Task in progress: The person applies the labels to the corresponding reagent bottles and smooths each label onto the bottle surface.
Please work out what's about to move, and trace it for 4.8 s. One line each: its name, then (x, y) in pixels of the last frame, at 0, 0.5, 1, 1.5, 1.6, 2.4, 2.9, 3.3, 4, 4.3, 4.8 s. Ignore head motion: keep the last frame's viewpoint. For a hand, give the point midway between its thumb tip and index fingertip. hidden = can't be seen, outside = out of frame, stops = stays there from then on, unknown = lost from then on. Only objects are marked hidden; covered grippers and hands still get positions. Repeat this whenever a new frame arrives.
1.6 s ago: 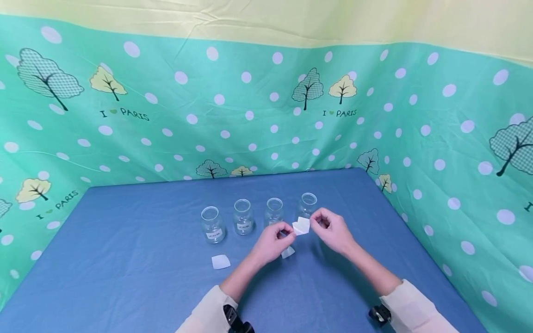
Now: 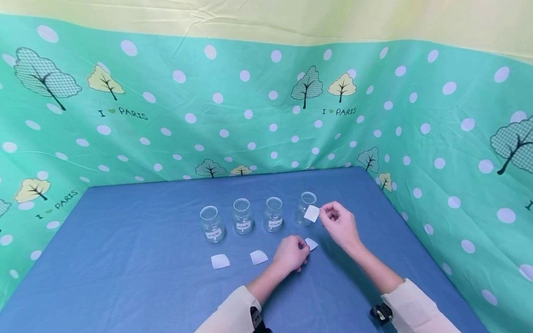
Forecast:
white adhesive label with writing: (311, 214) (311, 214) (310, 216) (306, 220) (305, 220) (302, 223) (303, 220) (303, 219) (308, 222) (311, 221) (312, 219)
left hand: (305, 253) (302, 249) (297, 237) (301, 229) (300, 227) (298, 224) (295, 226) (295, 225) (300, 227) (304, 226) (305, 223)
right hand: (319, 213) (318, 213) (317, 215) (312, 220) (311, 222) (303, 229) (302, 231) (305, 230) (311, 224) (313, 224) (315, 221)

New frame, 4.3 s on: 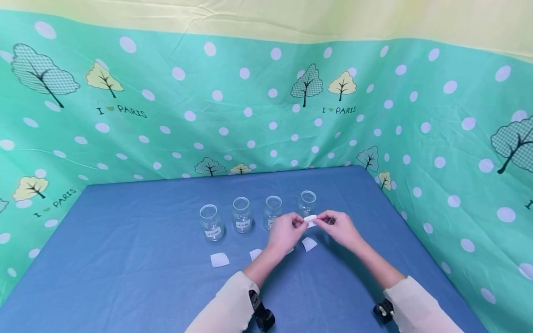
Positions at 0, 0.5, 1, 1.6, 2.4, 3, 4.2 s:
left hand: (304, 224) (305, 222) (302, 221) (301, 219) (296, 214) stops
right hand: (312, 223) (314, 220) (312, 220) (312, 218) (311, 212) stops

